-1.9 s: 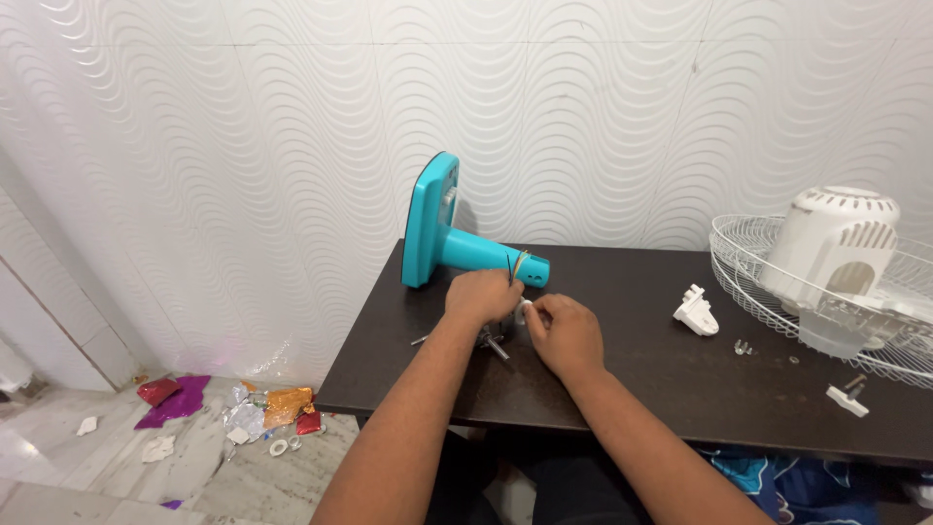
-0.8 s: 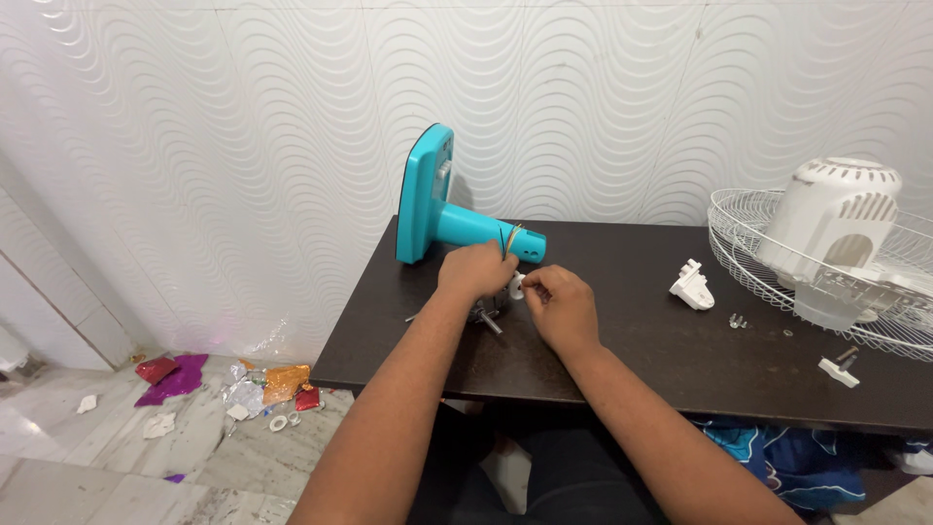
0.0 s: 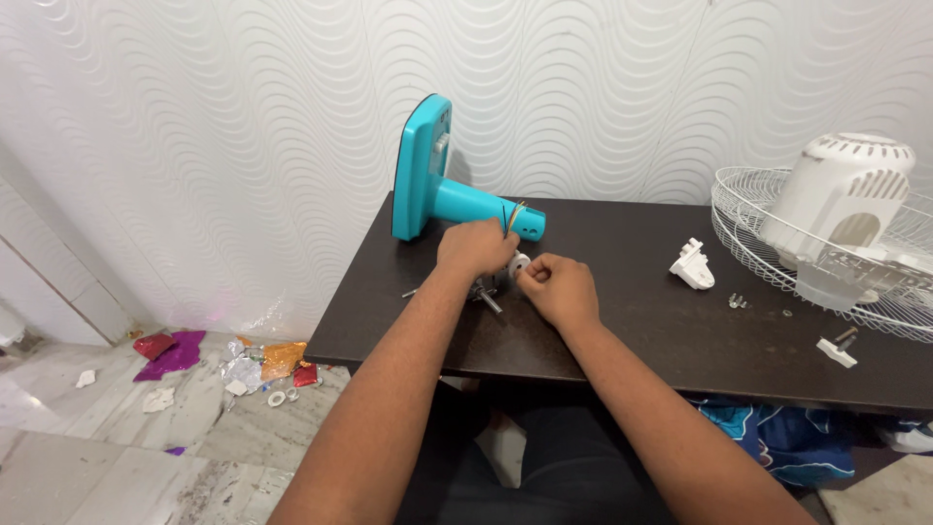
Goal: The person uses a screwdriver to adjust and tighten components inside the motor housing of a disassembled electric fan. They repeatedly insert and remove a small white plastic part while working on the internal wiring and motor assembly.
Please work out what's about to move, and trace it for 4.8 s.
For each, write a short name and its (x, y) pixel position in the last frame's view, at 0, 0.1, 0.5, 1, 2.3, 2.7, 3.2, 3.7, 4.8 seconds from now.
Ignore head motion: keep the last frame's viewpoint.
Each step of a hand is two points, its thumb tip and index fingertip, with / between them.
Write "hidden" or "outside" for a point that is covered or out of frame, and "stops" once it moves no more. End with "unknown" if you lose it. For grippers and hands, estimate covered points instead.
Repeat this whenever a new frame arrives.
left hand: (513, 235)/(496, 246) (513, 236)/(495, 248) (511, 232)/(492, 240) (509, 233)/(489, 249) (510, 232)/(491, 225) (512, 231)/(493, 225) (511, 233)/(494, 229) (514, 236)/(496, 233) (513, 243)/(495, 240)

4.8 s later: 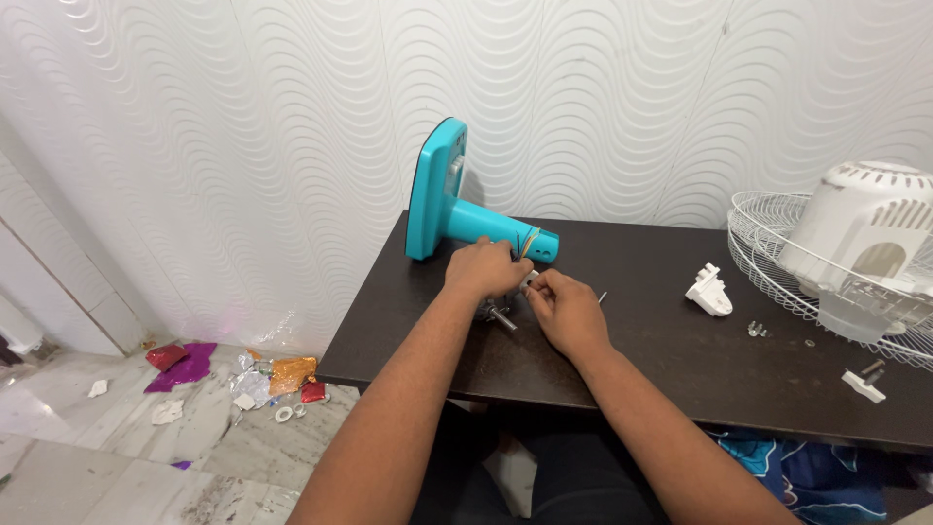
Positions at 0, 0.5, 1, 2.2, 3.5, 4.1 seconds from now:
right hand: (527, 292)/(536, 293) (530, 287)/(537, 285) (536, 283)/(547, 291) (532, 284)/(542, 283) (524, 293)/(531, 272) (534, 280)/(533, 271)

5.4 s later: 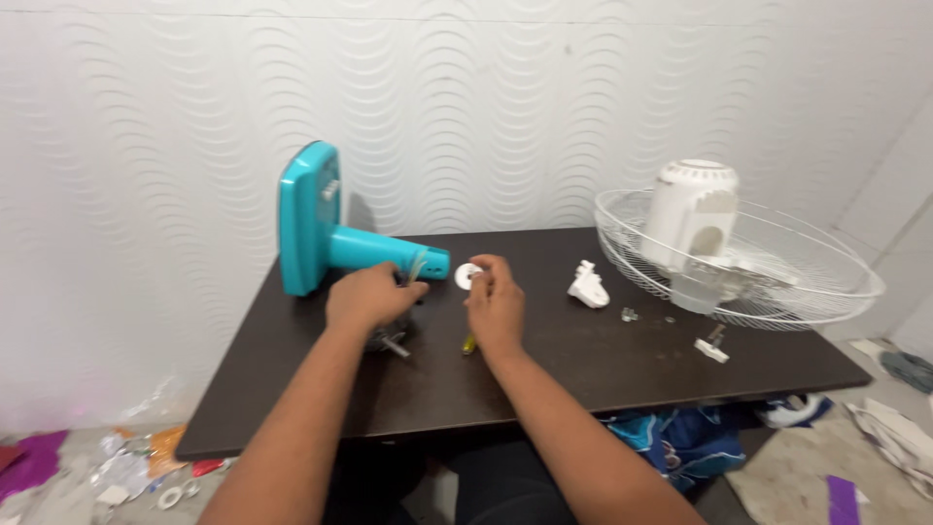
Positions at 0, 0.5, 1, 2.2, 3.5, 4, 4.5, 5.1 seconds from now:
round white plastic gear: (466, 276) (468, 273) (504, 277) hidden (486, 302) (496, 339) (494, 340) (589, 366)
left hand: (424, 290)/(393, 286) (423, 290)/(398, 287) (425, 289)/(402, 289) (411, 280)/(392, 285) (410, 278)/(392, 286) stops
right hand: (480, 274)/(475, 262) (467, 273)/(476, 273) (513, 285)/(501, 269) (494, 295)/(536, 271) (491, 290)/(495, 289) (513, 313)/(507, 311) (486, 351)/(490, 326) (588, 371)/(594, 349)

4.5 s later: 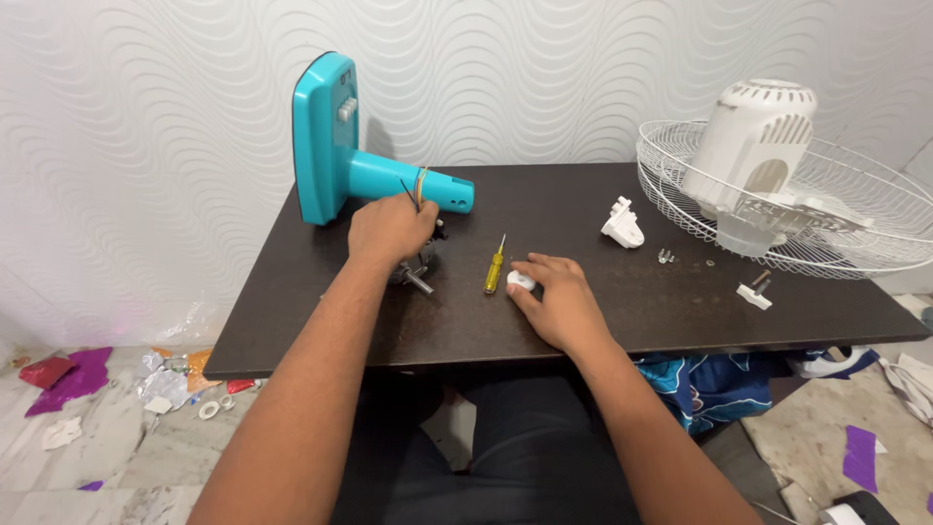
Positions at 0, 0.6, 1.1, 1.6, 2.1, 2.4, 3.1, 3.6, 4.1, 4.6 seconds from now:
grey metal fan motor: (413, 258) (412, 260) (406, 259) (406, 260) (404, 258) (410, 258) (407, 251) (399, 245) (403, 247) (418, 263)
round white plastic gear: (520, 280) (619, 310) (690, 303) (690, 312) (724, 292) stops
yellow-handled screwdriver: (496, 267) (496, 267) (496, 267) (496, 267) (496, 267) (496, 267) (496, 267) (504, 259) (495, 231) (490, 234)
left hand: (430, 207)/(415, 221) (431, 207)/(410, 220) (426, 209)/(405, 225) (428, 214)/(406, 225) (424, 207)/(417, 214) (421, 204)/(415, 213) (415, 201)/(416, 205) (397, 192)/(410, 200) (420, 194)/(424, 215) (462, 227)/(441, 244)
right hand: (512, 291)/(516, 266) (619, 315)/(627, 293) (685, 313)/(721, 290) (649, 333)/(664, 309) (669, 311)/(705, 291) (670, 315)/(704, 295) (487, 252)/(505, 258) (496, 261)/(507, 241) (497, 238)/(498, 222) (502, 218)/(496, 223)

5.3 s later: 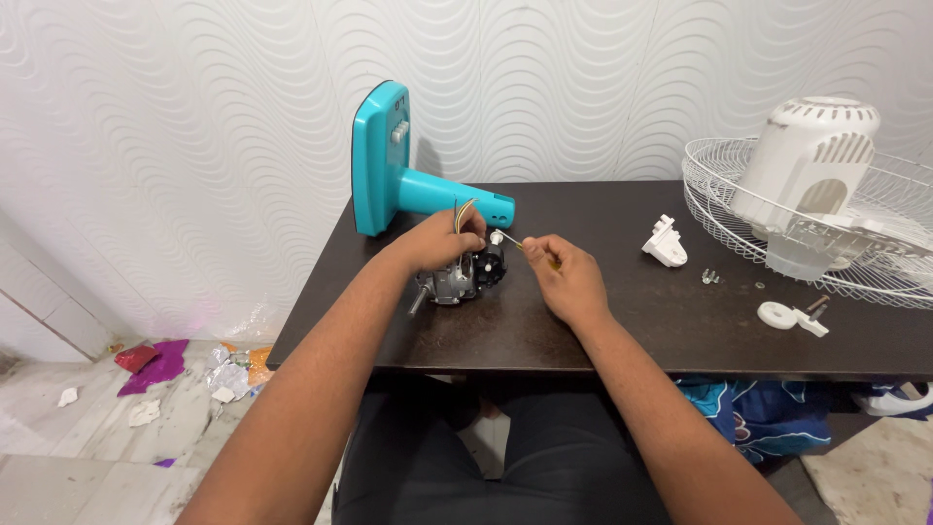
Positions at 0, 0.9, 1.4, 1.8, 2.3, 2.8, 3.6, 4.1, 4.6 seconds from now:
grey metal fan motor: (458, 274) (463, 276) (454, 272) (456, 269) (451, 268) (448, 259) (455, 255) stops
yellow-handled screwdriver: (536, 252) (525, 273) (521, 292) (518, 282) (511, 265) (497, 302) (493, 293) stops
left hand: (482, 242)/(485, 240) (475, 243)/(478, 228) (472, 228)/(461, 239) (492, 243)/(471, 241) (477, 241)/(464, 241) (469, 227)/(459, 231) (460, 215)/(455, 222) (463, 219)/(456, 222) (461, 218)/(450, 210)
right hand: (524, 241)/(530, 256) (517, 273)/(505, 262) (493, 307)/(467, 297) (495, 287)/(476, 291) (527, 272)/(520, 272) (489, 301)/(491, 298) (482, 287)/(487, 291) (482, 282)/(489, 297) (486, 281)/(492, 299)

